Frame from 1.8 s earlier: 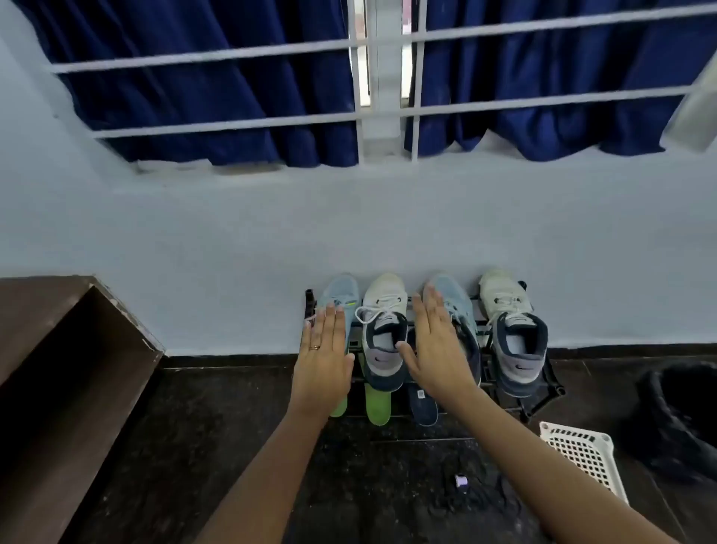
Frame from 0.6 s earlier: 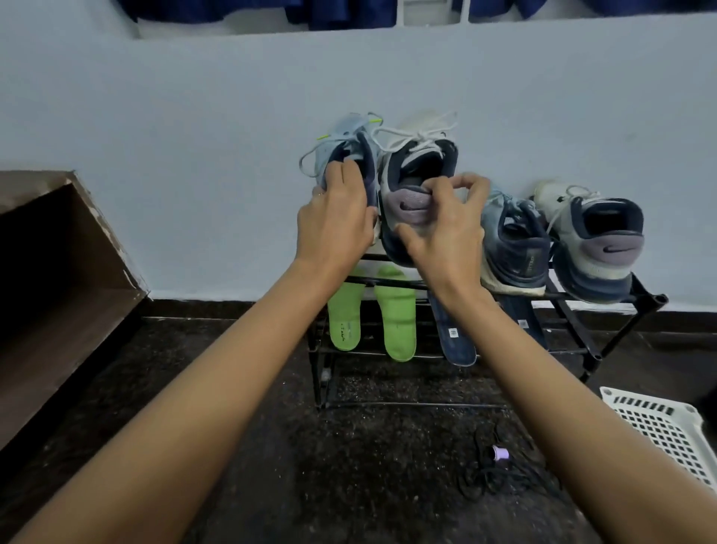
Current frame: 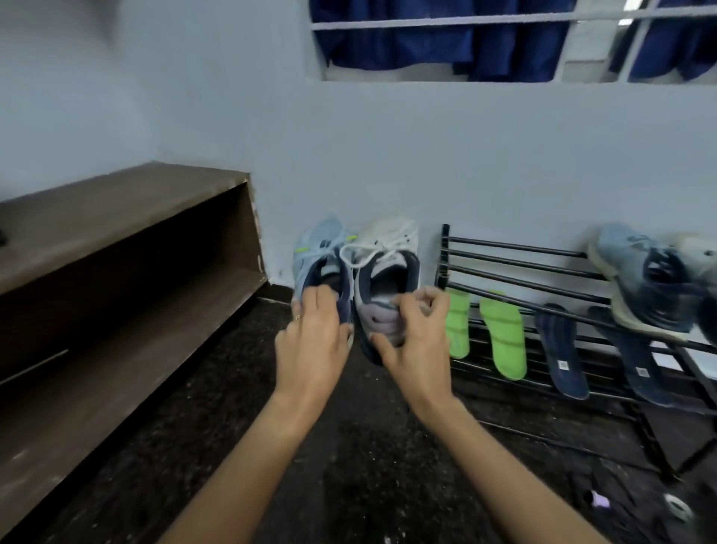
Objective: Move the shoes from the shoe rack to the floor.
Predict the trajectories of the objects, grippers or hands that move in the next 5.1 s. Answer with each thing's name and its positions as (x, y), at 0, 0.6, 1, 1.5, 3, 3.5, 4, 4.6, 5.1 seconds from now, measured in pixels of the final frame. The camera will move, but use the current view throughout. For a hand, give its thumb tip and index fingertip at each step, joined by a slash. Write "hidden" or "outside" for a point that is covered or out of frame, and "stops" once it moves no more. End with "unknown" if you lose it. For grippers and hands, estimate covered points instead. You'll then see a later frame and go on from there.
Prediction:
light blue sneaker with neon accents: (323, 269) (201, 432) (189, 481) (195, 486) stops
white and navy sneaker: (385, 280) (255, 417) (245, 459) (252, 470) stops
light blue sneaker: (644, 278) hidden hidden hidden (639, 271) (576, 224) (346, 276) (309, 420) (304, 442)
white and navy sneaker: (697, 264) hidden hidden hidden outside (665, 234) (415, 267) (356, 405) (352, 432)
left hand: (350, 326)/(330, 310) (235, 519)/(214, 494) (210, 534)/(197, 517) (235, 497)/(222, 483) (692, 300)/(673, 283) (615, 267)/(606, 260) (362, 333)/(355, 326) (322, 478)/(316, 476) (305, 493)/(307, 485)
right hand: (375, 334)/(391, 309) (262, 487)/(256, 471) (245, 533)/(236, 503) (276, 501)/(274, 467) outside (669, 275)/(696, 252) (410, 322)/(427, 293) (362, 487)/(365, 447) (363, 490)/(359, 467)

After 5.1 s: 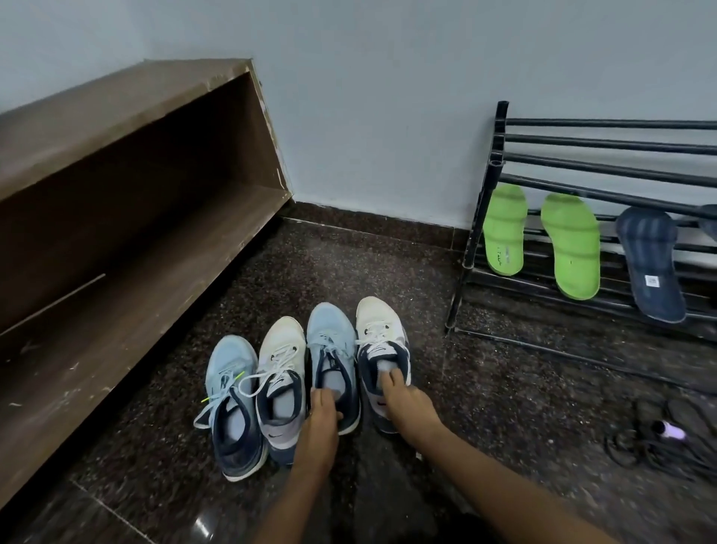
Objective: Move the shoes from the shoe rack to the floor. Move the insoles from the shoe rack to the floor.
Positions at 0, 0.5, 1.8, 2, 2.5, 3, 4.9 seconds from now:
green insole with printed logo: (505, 229) (505, 229) (515, 258) (508, 299) (454, 389) (444, 403) (443, 405)
green insole: (572, 246) (572, 246) (580, 279) (582, 321) (526, 418) (507, 418) (518, 421)
dark blue insole: (709, 222) (709, 222) (709, 222) (709, 222) (709, 222) (709, 222) outside
left hand: (333, 410)/(335, 403) (412, 344)/(409, 333) (502, 305)/(498, 297) (495, 363)/(486, 348) (444, 471)/(436, 453) (441, 482)/(433, 467) (644, 333)/(623, 308)
right hand: (393, 411)/(389, 388) (496, 336)/(505, 325) (577, 342)/(586, 338) (581, 397)/(585, 392) (533, 502)/(535, 493) (511, 493)/(517, 493) outside

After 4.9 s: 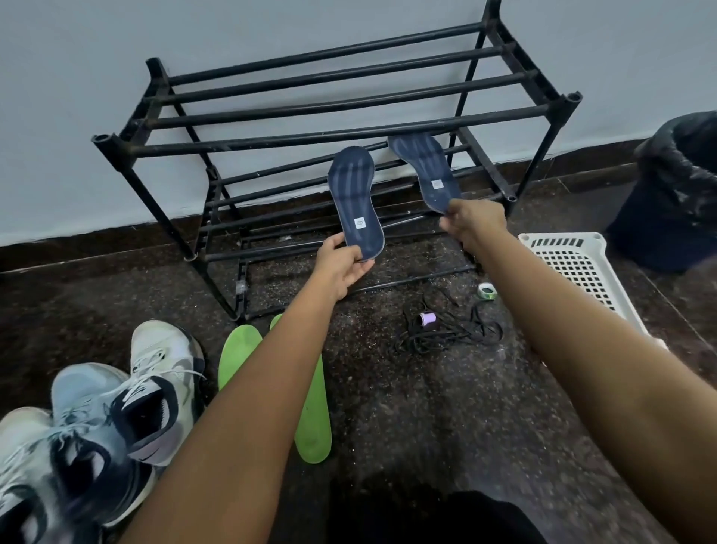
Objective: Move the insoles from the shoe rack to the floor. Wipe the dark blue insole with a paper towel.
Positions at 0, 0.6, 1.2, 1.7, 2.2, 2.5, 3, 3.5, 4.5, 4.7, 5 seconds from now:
dark blue insole: (356, 202) (343, 324) (345, 378) (341, 370) stops
dark blue insole: (428, 170) (413, 303) (385, 365) (385, 359) (385, 359) (385, 359) (385, 359) (385, 359) (385, 359) (378, 360) (365, 360)
white paper towel: (590, 333) (590, 333) (590, 333) (590, 333) (590, 333) (590, 333) (583, 333) (608, 336) (408, 400) (404, 396) (389, 382)
left hand: (364, 255)/(350, 238) (357, 408)/(329, 354) (357, 452)/(337, 400) (354, 405)/(334, 383) (472, 329)/(458, 309) (515, 339)/(504, 321) (522, 363)/(513, 344) (499, 360)/(491, 343) (347, 397)/(348, 384) (347, 390)/(346, 382) (326, 360)/(344, 361)
right hand: (447, 210)/(452, 206) (418, 391)/(420, 365) (405, 435)/(401, 410) (422, 414)/(431, 408) (552, 340)/(550, 335) (613, 326)/(601, 330) (583, 336)/(599, 335) (618, 325)/(617, 327) (399, 391)/(402, 395) (394, 384)/(398, 391) (380, 369)/(374, 368)

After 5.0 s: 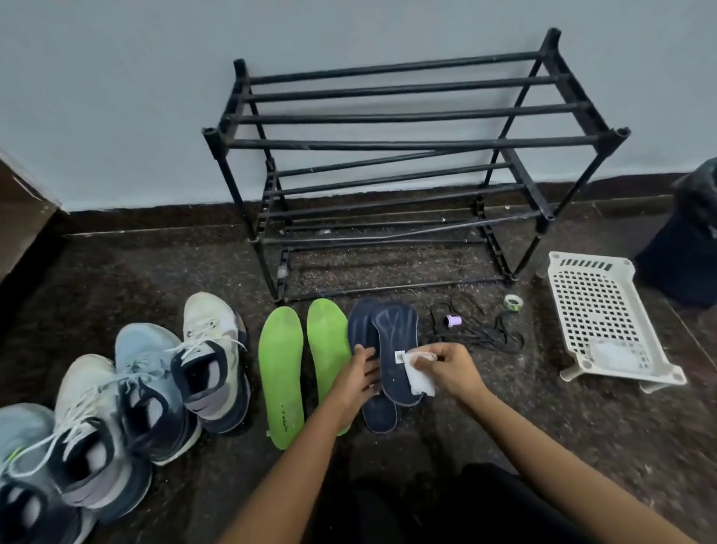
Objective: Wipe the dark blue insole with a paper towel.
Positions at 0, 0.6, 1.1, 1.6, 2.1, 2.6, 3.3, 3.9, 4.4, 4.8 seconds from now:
dark blue insole: (398, 351) (342, 255) (308, 22) outside outside outside outside (123, 69) (203, 109) (210, 109)
white paper towel: (420, 372) (380, 328) hidden hidden hidden hidden hidden hidden hidden hidden
left hand: (364, 345)/(378, 349) (303, 255)/(375, 263) outside unknown
right hand: (412, 360)/(408, 358) (365, 303)/(359, 293) outside unknown

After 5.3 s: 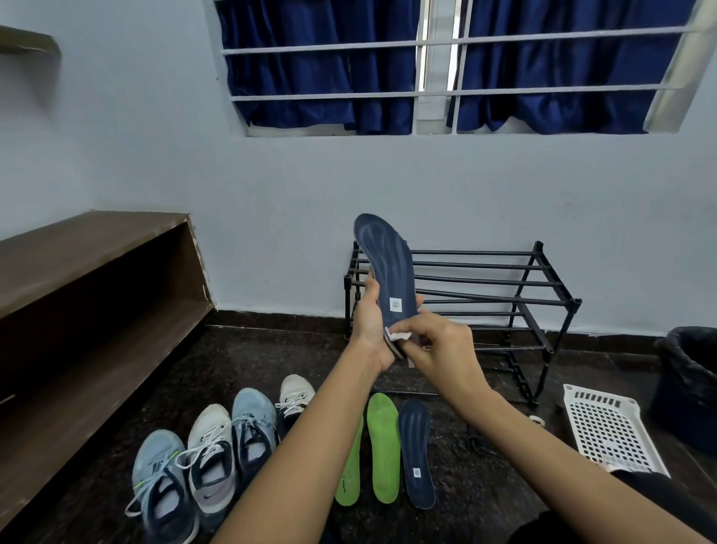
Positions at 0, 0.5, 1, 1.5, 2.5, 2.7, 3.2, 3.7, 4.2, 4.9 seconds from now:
dark blue insole: (390, 280) (393, 283) (385, 285) (387, 282) (405, 291) (398, 287) (400, 287) (409, 289) (412, 290) (399, 296)
white paper towel: (399, 335) (408, 348) (399, 353) (401, 351) (411, 336) (414, 351) (414, 348) (418, 343) (419, 338) (416, 349)
left hand: (373, 273)/(415, 289) (379, 274)/(422, 292) (372, 276)/(413, 292) (375, 273)/(413, 282) (391, 287)/(432, 301) (386, 279)/(421, 291) (387, 281)/(424, 291) (394, 287)/(435, 302) (398, 288)/(439, 307) (388, 288)/(425, 302)
right hand: (401, 340)/(390, 329) (411, 353)/(399, 345) (397, 356)/(387, 351) (409, 353)/(391, 351) (423, 342)/(408, 335) (419, 351)/(402, 348) (422, 347)/(408, 342) (418, 343)/(405, 336) (419, 340)/(407, 333) (413, 354)/(403, 346)

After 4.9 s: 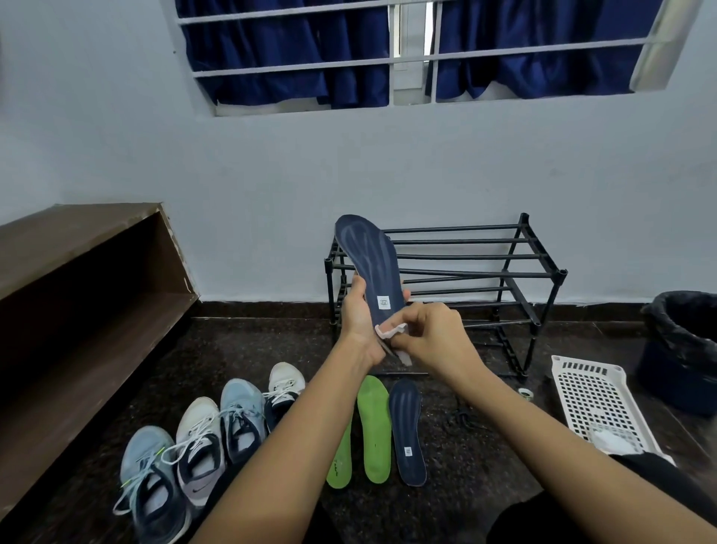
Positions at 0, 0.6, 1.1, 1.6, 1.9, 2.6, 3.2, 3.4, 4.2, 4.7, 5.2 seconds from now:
dark blue insole: (374, 278) (383, 277) (388, 278) (384, 274) (393, 275) (370, 280) (370, 276) (375, 279) (374, 277) (374, 280) (368, 275)
white paper towel: (392, 332) (402, 335) (405, 331) (407, 335) (407, 327) (396, 341) (392, 332) (394, 338) (391, 334) (389, 337) (389, 340)
left hand: (362, 270)/(401, 283) (371, 271)/(411, 284) (377, 271)/(416, 280) (373, 266)/(412, 276) (381, 269)/(421, 279) (353, 268)/(396, 269) (355, 270)/(401, 275) (358, 269)/(402, 273) (361, 271)/(413, 282) (359, 272)/(408, 279) (354, 268)/(401, 274)
right hand: (389, 338)/(378, 330) (399, 345)/(387, 332) (406, 336)/(392, 328) (404, 336)/(395, 331) (418, 326)/(398, 323) (410, 337)/(385, 335) (404, 342)/(387, 336) (401, 346)/(384, 341) (392, 335)/(376, 329) (391, 337)/(377, 331) (386, 342)/(373, 336)

